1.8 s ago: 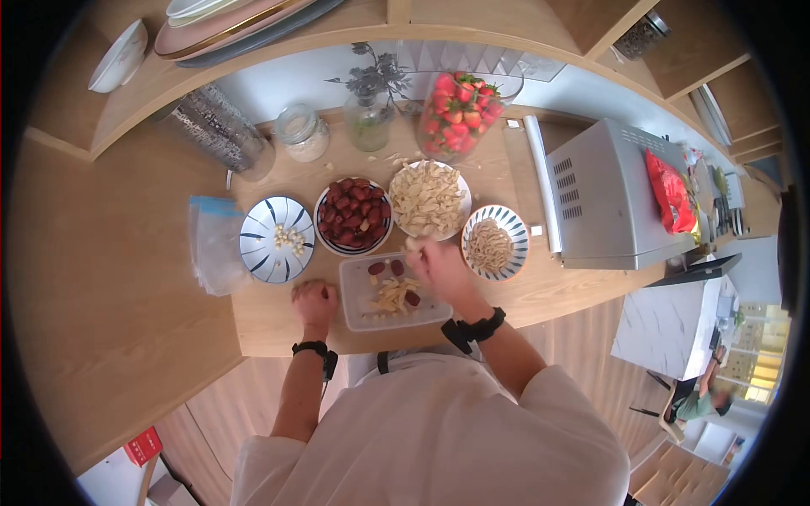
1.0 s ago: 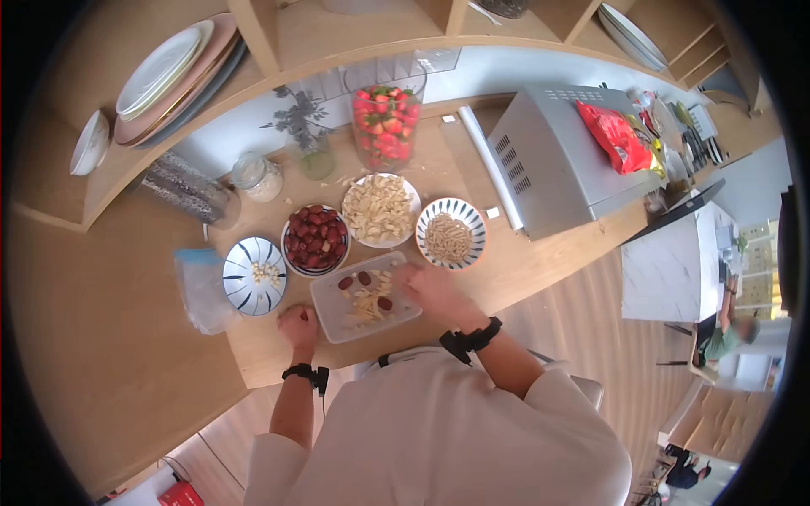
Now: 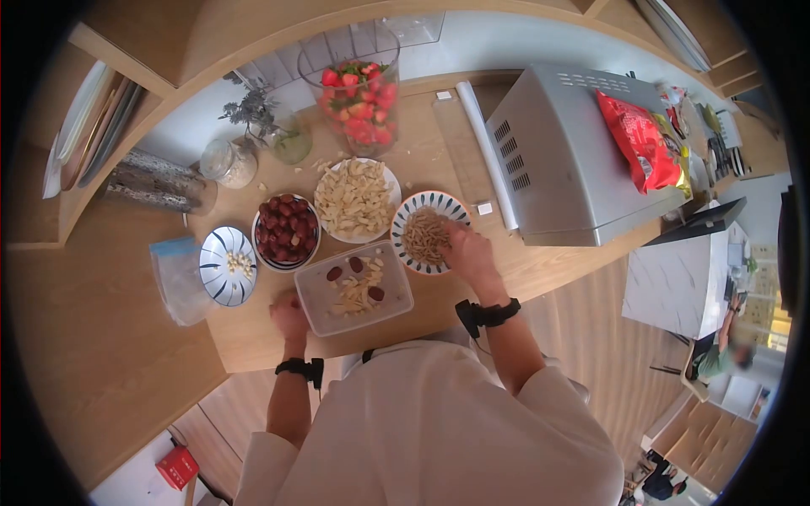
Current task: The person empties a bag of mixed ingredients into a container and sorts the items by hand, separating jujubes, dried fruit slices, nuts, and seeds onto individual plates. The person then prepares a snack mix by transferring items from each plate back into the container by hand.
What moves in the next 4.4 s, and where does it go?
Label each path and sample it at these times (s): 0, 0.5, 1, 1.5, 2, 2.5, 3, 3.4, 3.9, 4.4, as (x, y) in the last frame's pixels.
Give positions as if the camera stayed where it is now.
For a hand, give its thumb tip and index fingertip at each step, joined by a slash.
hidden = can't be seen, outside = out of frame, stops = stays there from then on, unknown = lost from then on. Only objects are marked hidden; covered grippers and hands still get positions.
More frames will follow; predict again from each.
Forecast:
small tan dried stick: hidden hidden (420, 239) (427, 229) (360, 262) (358, 274) hidden hidden hidden hidden
left hand: (302, 295)/(300, 301) (266, 302)/(269, 309) stops
right hand: (441, 249)/(448, 230) (416, 252)/(423, 222) (419, 245)/(423, 238) (428, 230)/(431, 224) (367, 264)/(367, 260) (363, 273)/(361, 269) (432, 237)/(436, 211) (427, 261)/(438, 234) (428, 253)/(432, 243) (420, 240)/(423, 235)

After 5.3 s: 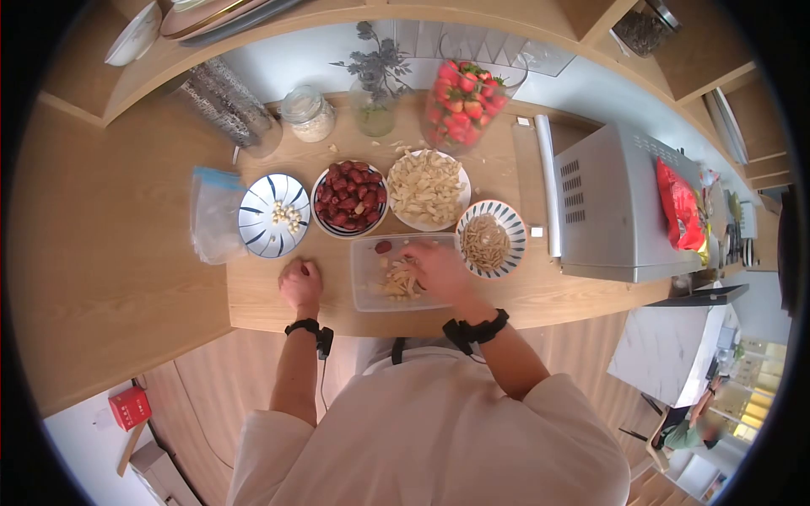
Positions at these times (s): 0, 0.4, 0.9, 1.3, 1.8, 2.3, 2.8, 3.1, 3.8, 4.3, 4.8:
small tan dried stick: hidden hidden hidden (472, 242) (475, 233) (419, 256) (378, 273) hidden hidden hidden hidden
left hand: (304, 263)/(305, 272) (326, 268)/(322, 273) stops
right hand: (406, 265)/(406, 257) (477, 247)/(483, 229) (465, 247)/(478, 227) (468, 243)/(474, 239) (477, 230)/(477, 226) (423, 260)/(422, 253) (383, 275)/(379, 270) (378, 275)/(374, 271) (385, 269)/(385, 265) (457, 264)/(465, 267) (431, 270)/(441, 274)

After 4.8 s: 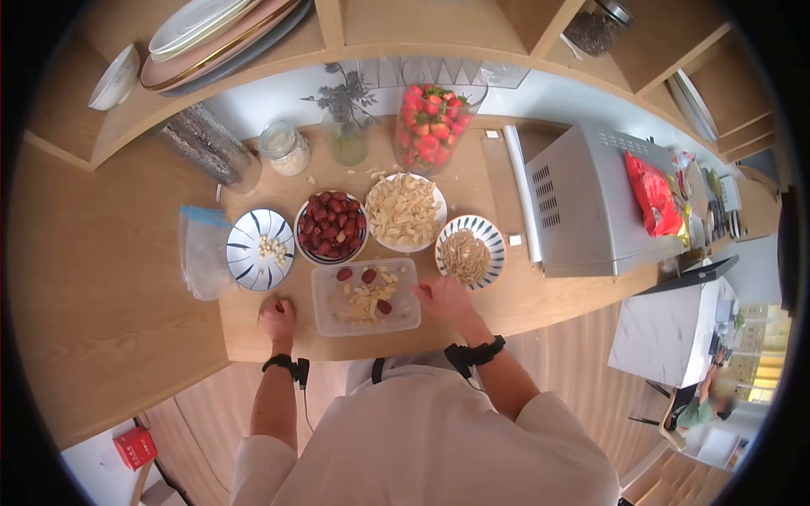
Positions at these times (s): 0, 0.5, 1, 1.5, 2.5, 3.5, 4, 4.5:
right hand: (415, 288)/(425, 292) (422, 233)/(425, 221) (381, 230)/(380, 202) (384, 224)/(383, 213) (398, 216)/(399, 212) stops

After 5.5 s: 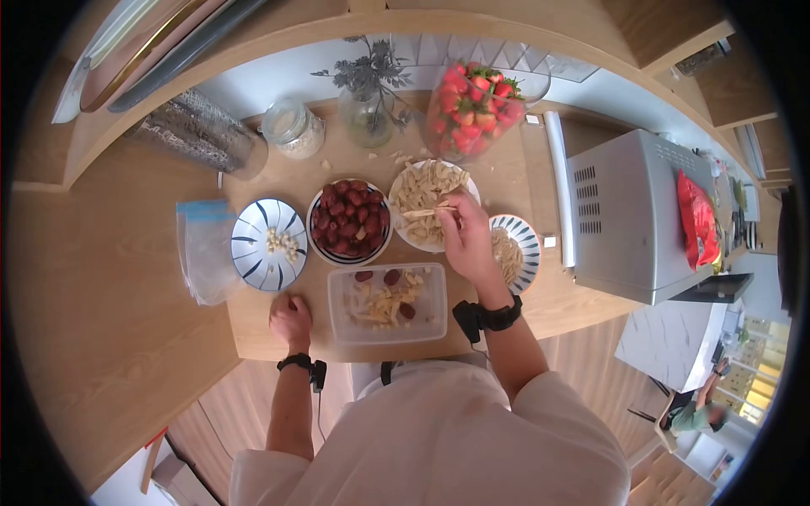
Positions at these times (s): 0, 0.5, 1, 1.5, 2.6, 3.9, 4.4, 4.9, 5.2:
long pale dried slice: (427, 211) (387, 299) (386, 297) (386, 297) (386, 297) (386, 297) hidden hidden hidden
thin pale dried slice: hidden hidden hidden hidden (456, 213) (437, 208) (398, 288) (398, 303) (397, 304)
right hand: (437, 211)/(439, 206) (398, 296)/(398, 287) (404, 300)/(397, 291) (413, 311)/(416, 310) (455, 221)/(462, 207) (446, 213)/(440, 202) (411, 286)/(406, 280) (409, 308)/(410, 302) (411, 311)/(408, 299)

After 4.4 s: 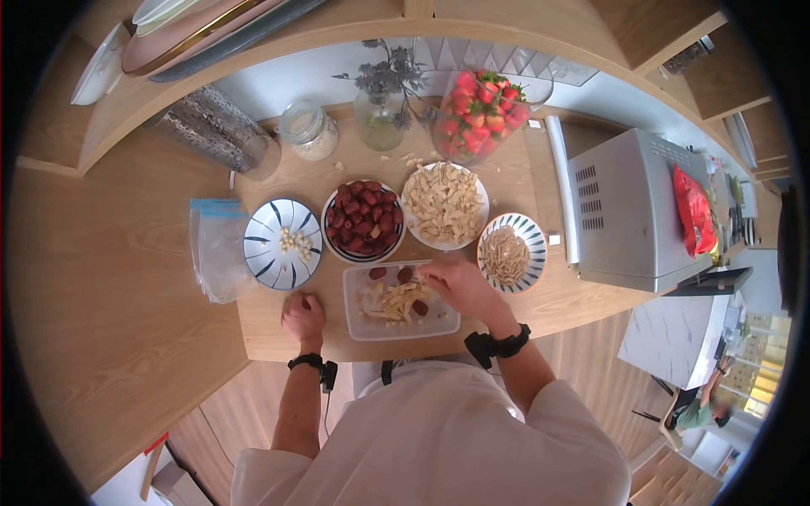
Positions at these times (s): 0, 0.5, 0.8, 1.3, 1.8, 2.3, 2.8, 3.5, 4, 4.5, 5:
clear plastic container: (401, 301) (401, 301) (401, 301) (401, 301) (379, 301) stops
dark red jujube: hidden hidden hidden hidden hidden hidden (369, 236) (382, 317) (370, 313) (359, 310) (359, 310)
thin pale dried slice: (415, 281) (413, 298) (412, 299) hidden hidden hidden hidden hidden hidden hidden hidden
left hand: (305, 297)/(306, 304) (306, 298)/(306, 305) (305, 299)/(306, 308) (312, 296)/(312, 303) (329, 295)/(322, 301) (333, 264)/(324, 263) (355, 251)/(345, 239) (358, 323)/(356, 307) (366, 310)/(367, 299) (360, 237)/(360, 223) (360, 240)/(362, 225)
right hand: (428, 278)/(423, 273) (424, 302)/(424, 297) (426, 305)/(422, 294) (446, 301)/(463, 297) (431, 298)/(442, 293) (441, 292)/(448, 292) (442, 289)/(448, 290) (441, 289)/(450, 288) stops

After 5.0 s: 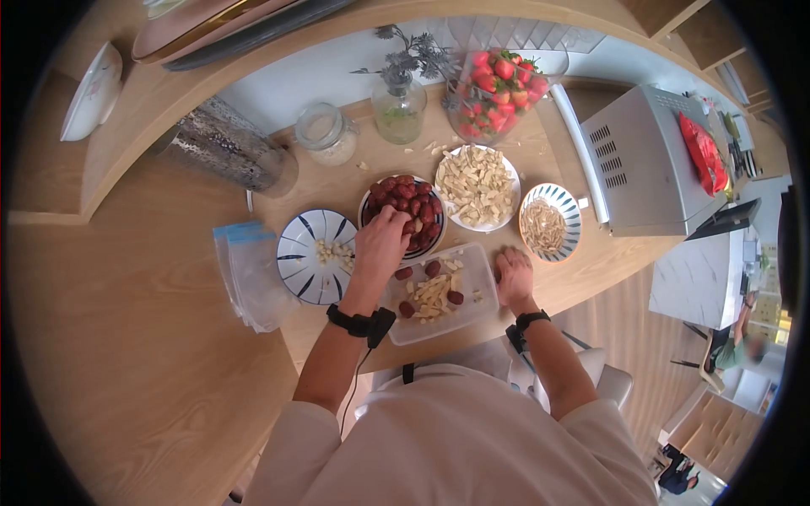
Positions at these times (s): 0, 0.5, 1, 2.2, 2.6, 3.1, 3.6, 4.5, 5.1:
dark red jujube: (410, 228) (415, 252) (436, 296) (426, 314) stops
left hand: (406, 236)/(405, 220) (413, 256)/(412, 242) (437, 304)/(432, 284) (436, 314)/(428, 299) (400, 297)/(393, 295) (328, 281)/(322, 275) (322, 269)/(304, 254) (343, 256)/(328, 247) (340, 262)/(329, 256)

